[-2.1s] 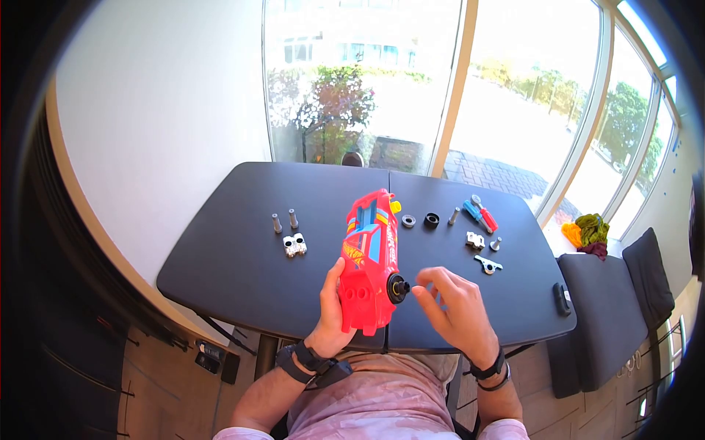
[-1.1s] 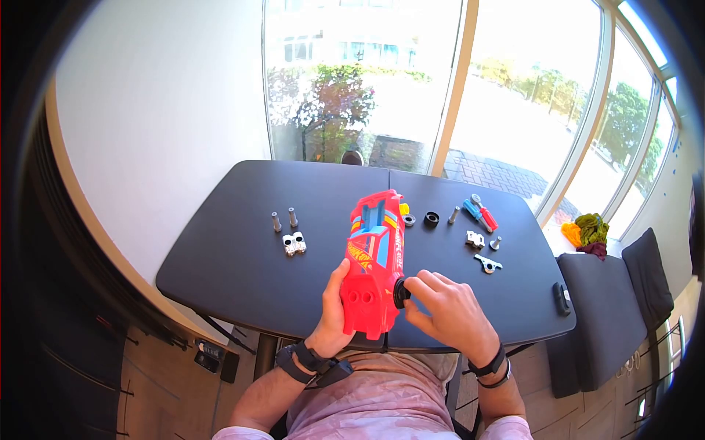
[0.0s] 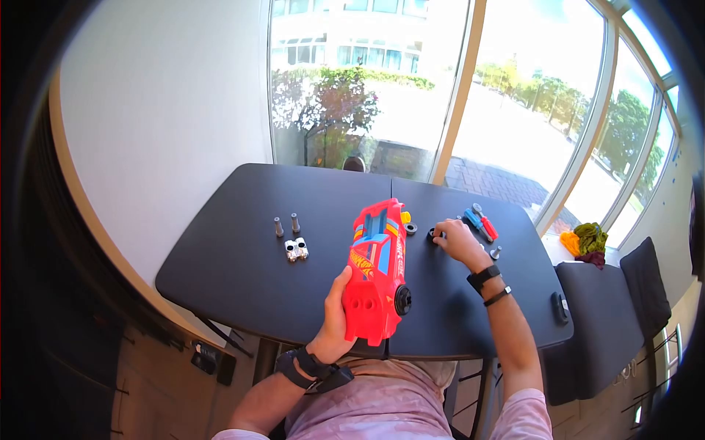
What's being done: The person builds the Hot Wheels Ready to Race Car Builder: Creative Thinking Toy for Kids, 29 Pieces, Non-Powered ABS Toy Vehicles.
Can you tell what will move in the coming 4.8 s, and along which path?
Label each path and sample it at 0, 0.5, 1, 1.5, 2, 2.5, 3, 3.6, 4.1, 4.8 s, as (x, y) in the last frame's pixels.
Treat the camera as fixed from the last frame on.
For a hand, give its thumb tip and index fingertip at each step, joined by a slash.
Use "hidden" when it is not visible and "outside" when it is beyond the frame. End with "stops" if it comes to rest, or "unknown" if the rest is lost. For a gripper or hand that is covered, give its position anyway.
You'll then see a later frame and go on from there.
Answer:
black toy tire: (433, 235) (412, 217) stops
gray wheel rim: (411, 229) (411, 229) (411, 229) (412, 229) (417, 212) (414, 213) stops
right hand: (435, 239)/(434, 230) (415, 233)/(410, 205) (418, 214)/(421, 220) (414, 226)/(404, 212) (413, 222)/(410, 206) (411, 227)/(410, 205) (413, 225)/(408, 203) (408, 222)/(412, 208) (409, 227)/(406, 199) (441, 206)/(438, 213)

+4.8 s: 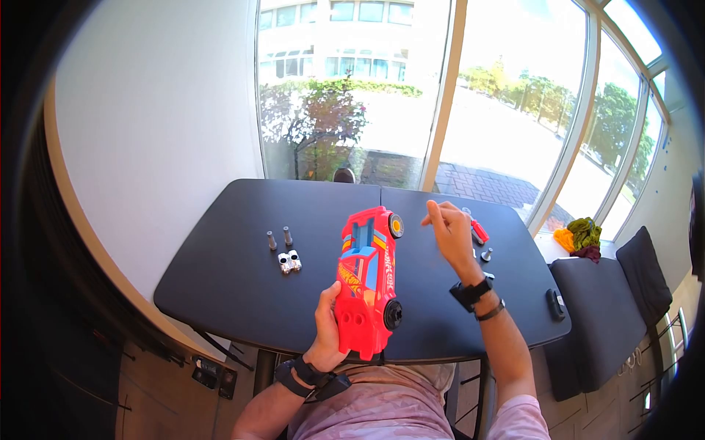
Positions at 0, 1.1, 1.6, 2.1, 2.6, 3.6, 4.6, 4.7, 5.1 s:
red toy car body: (367, 282) (368, 282) (368, 283) (373, 286) (373, 286) (376, 288) (387, 283) stops
black toy tire: (395, 225) (396, 226) (398, 227) (406, 231) (407, 231) (412, 235) hidden hidden hidden
gray wheel rim: (397, 225) (397, 226) (399, 227) (408, 231) (409, 231) (414, 235) hidden hidden hidden
left hand: (334, 281)/(366, 278) (336, 281)/(369, 276) (338, 281)/(369, 277) (342, 283)/(376, 280) (342, 282)/(374, 280) (346, 284)/(375, 285) (355, 290)/(372, 277) (358, 291)/(373, 277) (339, 279)/(341, 265)
right hand: (428, 214)/(426, 220) (415, 226)/(414, 208) (411, 232)/(410, 223) (412, 224)/(423, 233) (417, 229)/(425, 236) (417, 235)/(429, 240) (418, 294)/(400, 286) (421, 293)/(401, 286) (425, 291)/(404, 285)

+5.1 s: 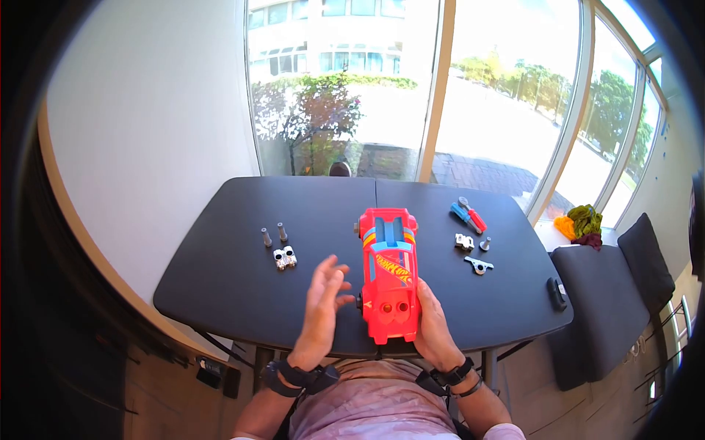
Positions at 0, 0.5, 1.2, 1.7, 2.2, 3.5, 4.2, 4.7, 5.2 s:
chrome engine piece with two holes: (285, 258) (287, 258) (384, 305) (392, 306) stops
gray toy screw: (282, 231) (282, 231) (282, 231) (282, 231) hidden (393, 301) (395, 308) (395, 305) (391, 309)
left hand: (334, 272)/(336, 257) (283, 255)/(278, 251) (378, 313)/(372, 302) (395, 314)/(388, 299) (294, 230)/(302, 222) (388, 317)/(388, 304) (397, 320)/(405, 295) (396, 321)/(398, 285) (386, 314)/(389, 300)

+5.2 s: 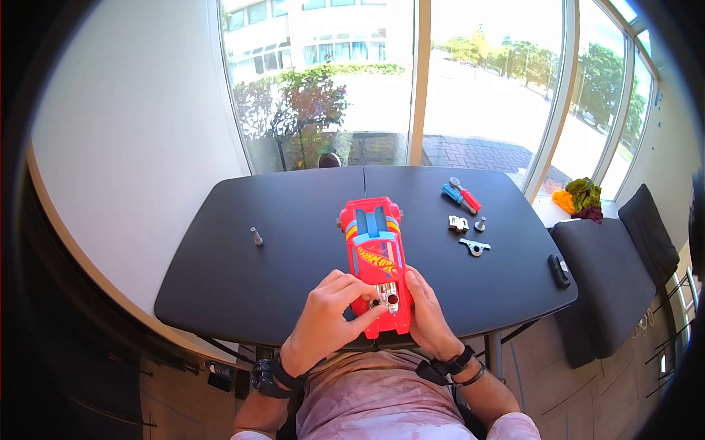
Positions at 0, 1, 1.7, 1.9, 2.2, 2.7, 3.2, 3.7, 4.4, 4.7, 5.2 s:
gray toy screw: (256, 236) (256, 236) (289, 236) (298, 235) (313, 235) (394, 300) stops
left hand: (374, 307)/(375, 292) (376, 310)/(372, 293) (259, 238)/(264, 232) (260, 239)/(263, 234) (312, 245)/(317, 234) (396, 308)/(399, 291) (401, 310)/(407, 278) (401, 318)/(401, 299) (401, 308)/(397, 293) (405, 311)/(397, 291) (398, 313)/(393, 295)

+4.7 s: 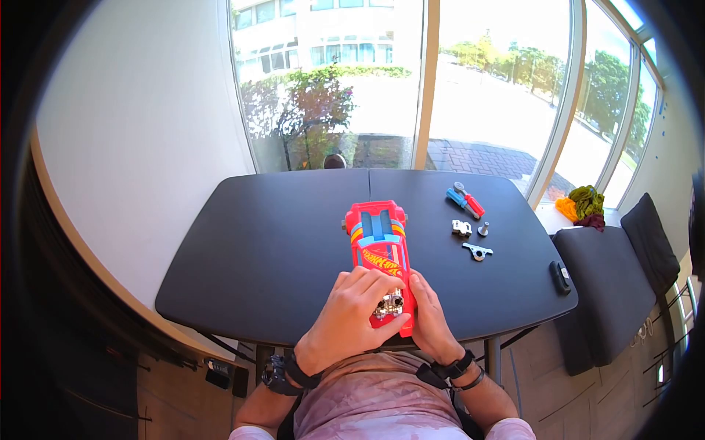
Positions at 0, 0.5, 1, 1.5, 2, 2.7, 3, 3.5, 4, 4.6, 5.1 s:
red toy car body: (379, 264) (379, 266) (379, 266) (379, 268) (370, 275) stops
chrome engine piece with two holes: (389, 304) (390, 304) (386, 300) (387, 303) (378, 309) (379, 310) (379, 310) (380, 311) (379, 315) stops
gray toy screw: (382, 305) (381, 306) (380, 306) (379, 307) (371, 313) (370, 315) (371, 315) (371, 316) (372, 320) stops
gray toy screw: (398, 300) (396, 303) (395, 307) (396, 306) (386, 311) (383, 313) (383, 313) (385, 314) (382, 317) stops
chrome ribbed engine piece: (462, 228) (462, 228) (462, 228) (462, 228) (462, 228) (459, 227) (453, 218) (365, 235) (369, 235) stops
left hand: (408, 312)/(401, 292) (401, 313)/(396, 296) (396, 300)/(393, 268) (353, 261)/(375, 264) (339, 270)/(363, 269) (340, 270)/(363, 273) stops
right hand: (416, 276)/(396, 269) (415, 276)/(397, 269) (415, 275)/(396, 269) (415, 275)/(395, 268) (409, 279)/(402, 265) (471, 230)/(470, 228) (465, 222)/(465, 221) (384, 244)/(386, 239) (383, 226)/(387, 210) (370, 228)/(373, 223) (371, 224)/(373, 223)

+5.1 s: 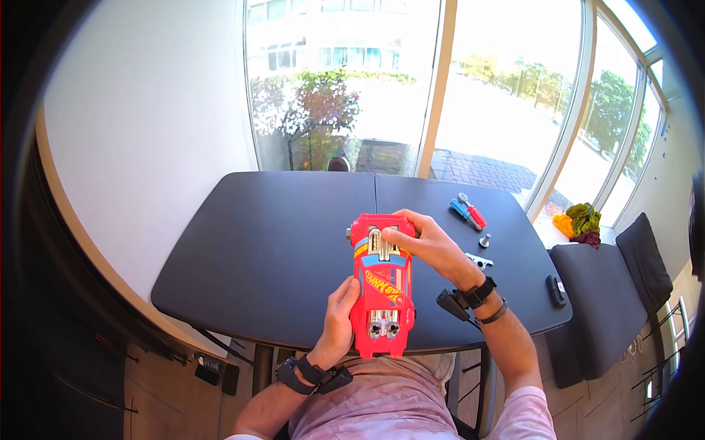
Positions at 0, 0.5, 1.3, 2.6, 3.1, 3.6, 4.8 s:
red toy car body: (382, 285) (378, 282) (376, 259) (362, 273) (365, 275) (369, 276) (371, 278)
black toy tire: hidden hidden hidden (324, 229) (332, 228) (338, 228) (342, 227)
gray toy screw: hidden hidden hidden (313, 230) (322, 229) (327, 228) (331, 226)
chrome ribbed engine piece: (383, 243) (374, 239) (372, 220) hidden hidden hidden hidden
gray toy bumper piece: (480, 261) (480, 261) (480, 261) (480, 261) (477, 264) (421, 221) (369, 217)
left hand: (351, 277)/(373, 281) (349, 276)/(370, 278) (342, 280)/(372, 266) (335, 280)/(369, 270) (340, 282)/(368, 273) (345, 281)/(376, 271) (346, 281)/(375, 271)
right hand: (384, 231)/(384, 229) (401, 248)/(413, 215) (382, 313)/(411, 264) (483, 259)/(485, 256) (481, 270)/(484, 267) (414, 239)/(419, 229) (470, 206)/(463, 201)

